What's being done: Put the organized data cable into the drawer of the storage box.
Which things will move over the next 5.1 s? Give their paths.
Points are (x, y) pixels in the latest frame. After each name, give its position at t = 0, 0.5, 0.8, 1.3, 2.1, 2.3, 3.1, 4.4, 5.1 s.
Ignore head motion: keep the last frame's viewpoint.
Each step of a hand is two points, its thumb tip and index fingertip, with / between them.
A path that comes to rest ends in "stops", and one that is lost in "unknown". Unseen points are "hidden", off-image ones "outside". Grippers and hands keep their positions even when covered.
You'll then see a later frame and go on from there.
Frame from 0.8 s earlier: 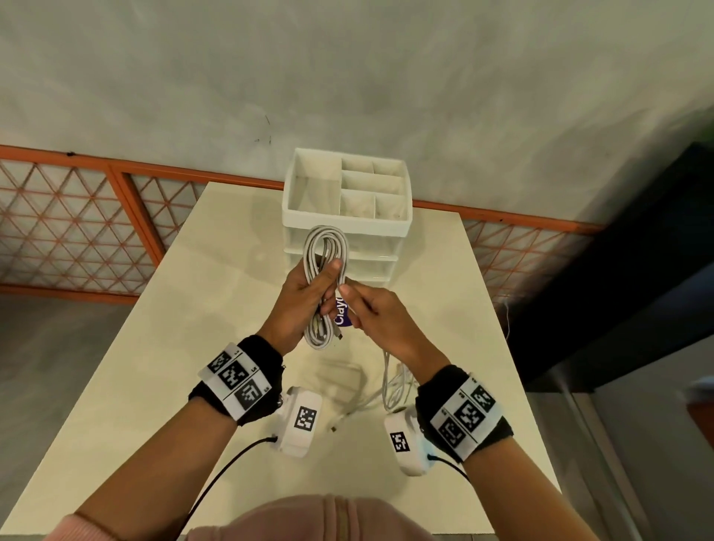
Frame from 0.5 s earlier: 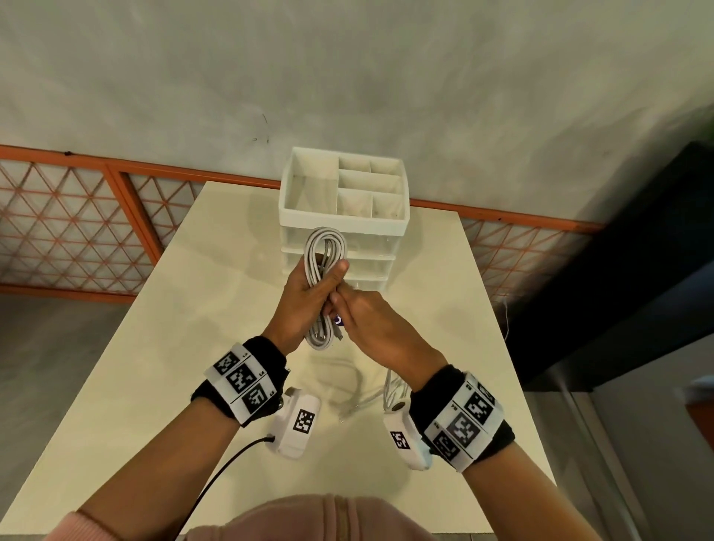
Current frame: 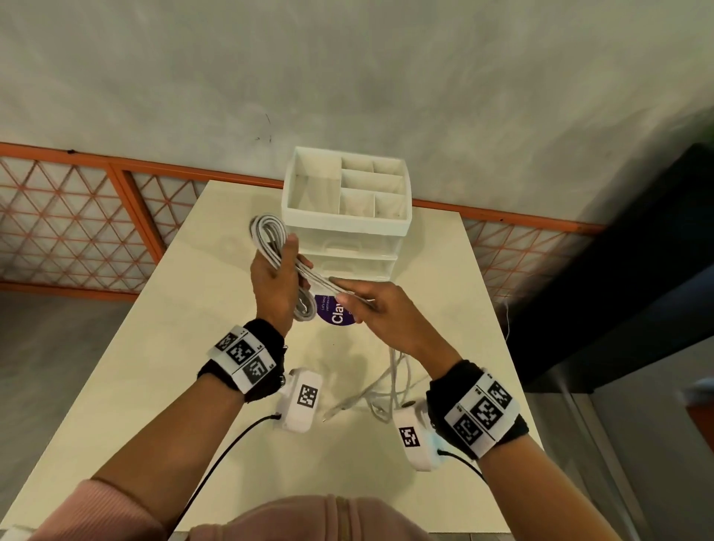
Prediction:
coiled white data cable: (288, 265) (302, 267) (299, 274) (325, 271) (339, 299) (336, 307) (355, 309) (337, 297) (336, 294)
left hand: (291, 235)/(302, 254) (307, 228)/(310, 251) (290, 228)/(292, 243) (340, 236)/(337, 258) (373, 275)/(365, 300) (371, 284)/(360, 304) (390, 311)/(372, 321) (352, 272)/(357, 289) (349, 266)/(359, 284)
right hand: (340, 294)/(327, 276) (326, 321)/(305, 296) (339, 328)/(317, 293) (358, 293)/(357, 282) (365, 305)/(392, 277) (381, 301)/(406, 305) (351, 253)/(370, 274) (358, 281)/(347, 265) (354, 278)/(343, 250)

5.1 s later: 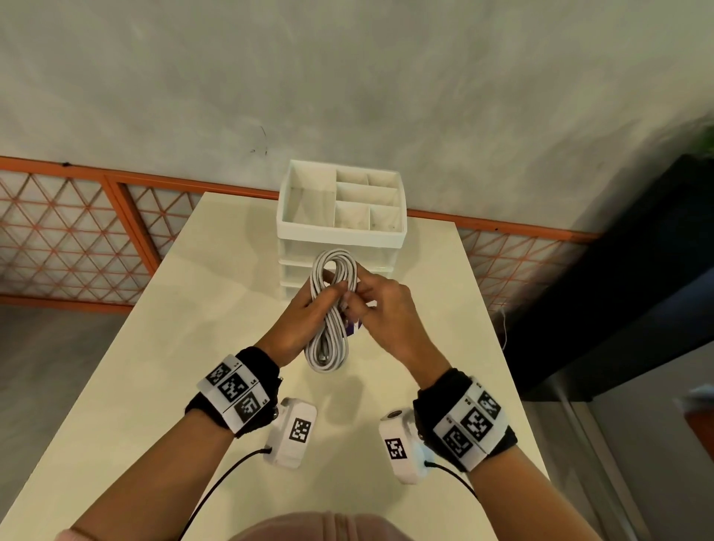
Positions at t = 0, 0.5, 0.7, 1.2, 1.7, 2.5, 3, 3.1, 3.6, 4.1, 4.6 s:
coiled white data cable: (331, 309) (346, 299) (347, 309) (328, 320) (311, 346) (328, 340) (342, 332) (345, 329) (376, 329) (369, 278) (342, 286)
translucent plastic drawer: (299, 276) (299, 276) (299, 276) (299, 276) (299, 276) (299, 276) (299, 276) (299, 276) (299, 276) (346, 224) (326, 228)
left hand: (344, 281)/(355, 299) (364, 283)/(373, 287) (367, 299)/(369, 297) (339, 277)/(348, 273) (318, 271)/(308, 300) (332, 277)/(318, 299) (340, 287)/(331, 297) (343, 286)/(335, 295) (320, 265)/(337, 279) (319, 288)/(336, 301) (320, 299)/(339, 310)
right hand: (349, 292)/(338, 265) (326, 336)/(323, 302) (331, 347)/(326, 328) (316, 357)/(325, 353) (298, 378)/(302, 374) (310, 360)/(325, 359) (335, 348)/(347, 343) (338, 344)/(349, 340) (370, 339)/(375, 342) (364, 295)/(364, 293) (341, 297)/(344, 296)

